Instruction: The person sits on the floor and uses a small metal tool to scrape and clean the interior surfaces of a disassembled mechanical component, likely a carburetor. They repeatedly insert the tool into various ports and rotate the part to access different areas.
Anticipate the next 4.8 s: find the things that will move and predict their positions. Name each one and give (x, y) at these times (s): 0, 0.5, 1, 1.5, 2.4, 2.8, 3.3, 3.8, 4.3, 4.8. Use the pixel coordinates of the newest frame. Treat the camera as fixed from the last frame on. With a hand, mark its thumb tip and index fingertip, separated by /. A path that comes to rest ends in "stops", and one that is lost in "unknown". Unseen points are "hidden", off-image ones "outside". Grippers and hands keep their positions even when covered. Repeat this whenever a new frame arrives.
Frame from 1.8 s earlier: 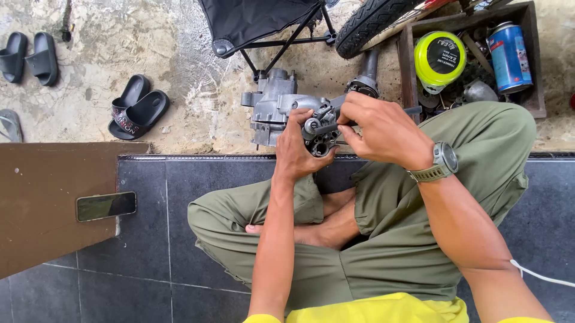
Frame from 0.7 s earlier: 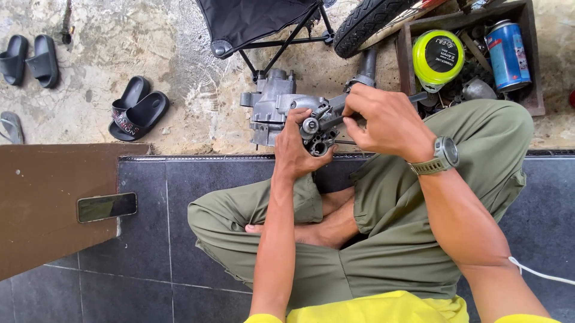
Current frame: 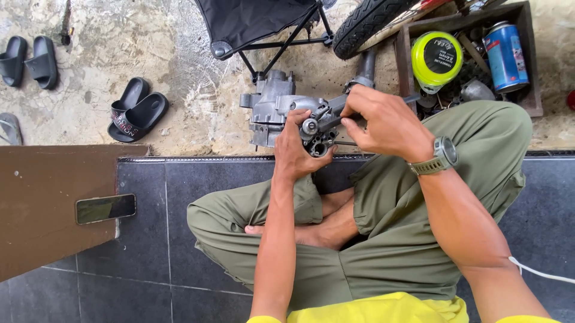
thin flat metal scraping tool: (335, 123) (328, 120) (338, 106) (330, 117) (332, 113) (330, 113) (333, 113) (335, 111) (338, 107) (335, 112)
right hand: (345, 121)/(348, 121) (338, 123)/(342, 123) (345, 112)/(351, 111) (338, 121)/(343, 124) (340, 116)/(347, 116) (339, 115)/(342, 119) (341, 111)/(345, 119) (343, 110)/(349, 112) (346, 104)/(354, 108) (340, 111)/(348, 116)

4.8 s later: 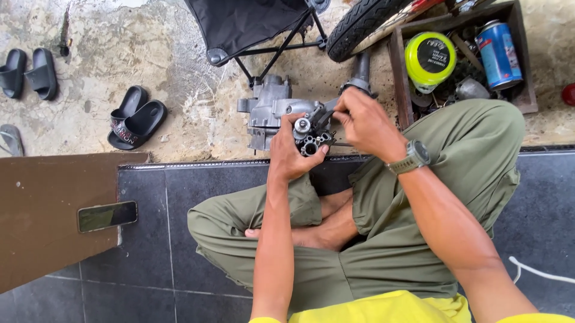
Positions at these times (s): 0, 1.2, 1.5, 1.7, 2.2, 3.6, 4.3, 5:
left hand: (325, 150)/(303, 119) (325, 152)/(303, 118) (324, 150)/(304, 117) (325, 152)/(302, 118) (322, 149)/(304, 118) (315, 146)/(312, 118) stops
right hand: (334, 114)/(342, 118) (341, 108)/(349, 111) (339, 109)/(347, 112) (336, 111)/(345, 112) (332, 115)/(341, 118) (342, 108)/(347, 112) (344, 106)/(348, 108) (342, 110)/(344, 117)

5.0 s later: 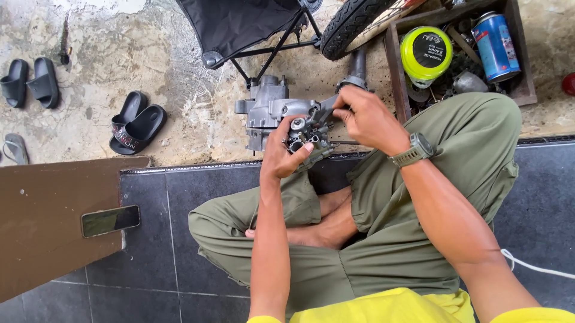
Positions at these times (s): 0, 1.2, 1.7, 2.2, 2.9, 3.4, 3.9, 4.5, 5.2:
left hand: (313, 145)/(307, 114) (310, 146)/(306, 118) (310, 142)/(306, 116) (310, 146)/(306, 115) (308, 145)/(305, 114) (307, 144)/(302, 108) (295, 134)/(289, 100) (288, 125)/(291, 112) (289, 129)/(296, 114)

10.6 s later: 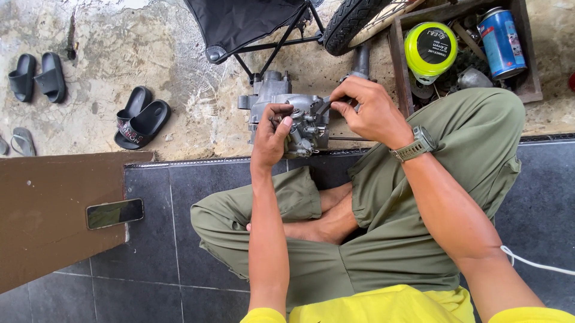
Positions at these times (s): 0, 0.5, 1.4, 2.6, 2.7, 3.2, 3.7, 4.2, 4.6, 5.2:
grey metal carburetor: (302, 134) (302, 133) (285, 127) (294, 122) (295, 120) (295, 122) (295, 122) (294, 122) (294, 121) (289, 123)
thin flat metal scraping tool: (326, 107) (324, 108) (324, 119) (324, 119) (324, 118) (324, 119) (316, 129) (317, 127) (321, 119) (318, 113)
left hand: (287, 121)/(291, 110) (289, 123)/(292, 112) (260, 114)/(269, 103) (276, 107)/(282, 102) (278, 107)/(286, 103) (277, 106)/(285, 103) (276, 105)/(285, 103) (275, 104)/(285, 103) (281, 100)/(292, 98) (267, 105)/(282, 101)
right hand: (334, 102)/(331, 101) (332, 103)/(328, 103) (333, 115)/(330, 116) (331, 115)/(328, 116) (331, 116)/(329, 117) (330, 115)/(327, 116) (324, 124)/(319, 125) (322, 121)/(319, 125) (328, 116)/(324, 115) (328, 112)/(324, 112)

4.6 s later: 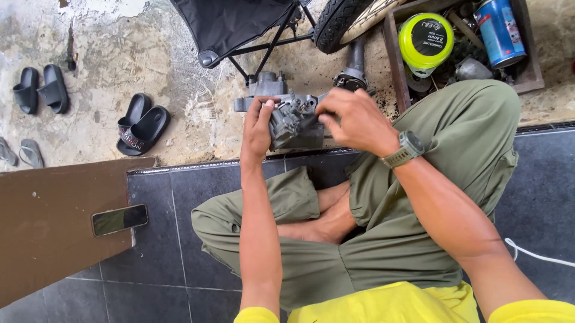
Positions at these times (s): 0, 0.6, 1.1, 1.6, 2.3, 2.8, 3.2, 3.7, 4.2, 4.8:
grey metal carburetor: (287, 123) (282, 125) (276, 124) (276, 123) (276, 123) (275, 119) (276, 122) (276, 122) (279, 124) (280, 124)
thin flat metal scraping tool: (314, 119) (309, 114) (303, 116) (295, 128) (309, 109) (304, 124) (303, 125) (309, 108) (289, 143) (291, 143)
left hand: (272, 103)/(283, 100) (259, 108)/(274, 103) (254, 107)/(269, 102) (253, 109)/(270, 114) (255, 108)/(271, 113) (252, 102)/(269, 100) (257, 103)/(270, 102) stops
right hand: (320, 116)/(316, 115) (320, 113)/(315, 113) (310, 116)/(309, 112) (301, 124)/(300, 125) (314, 106)/(317, 109) (309, 120)/(310, 122) (308, 121)/(310, 122) (315, 105)/(317, 105) (292, 137)/(296, 139) (298, 139)/(301, 141)

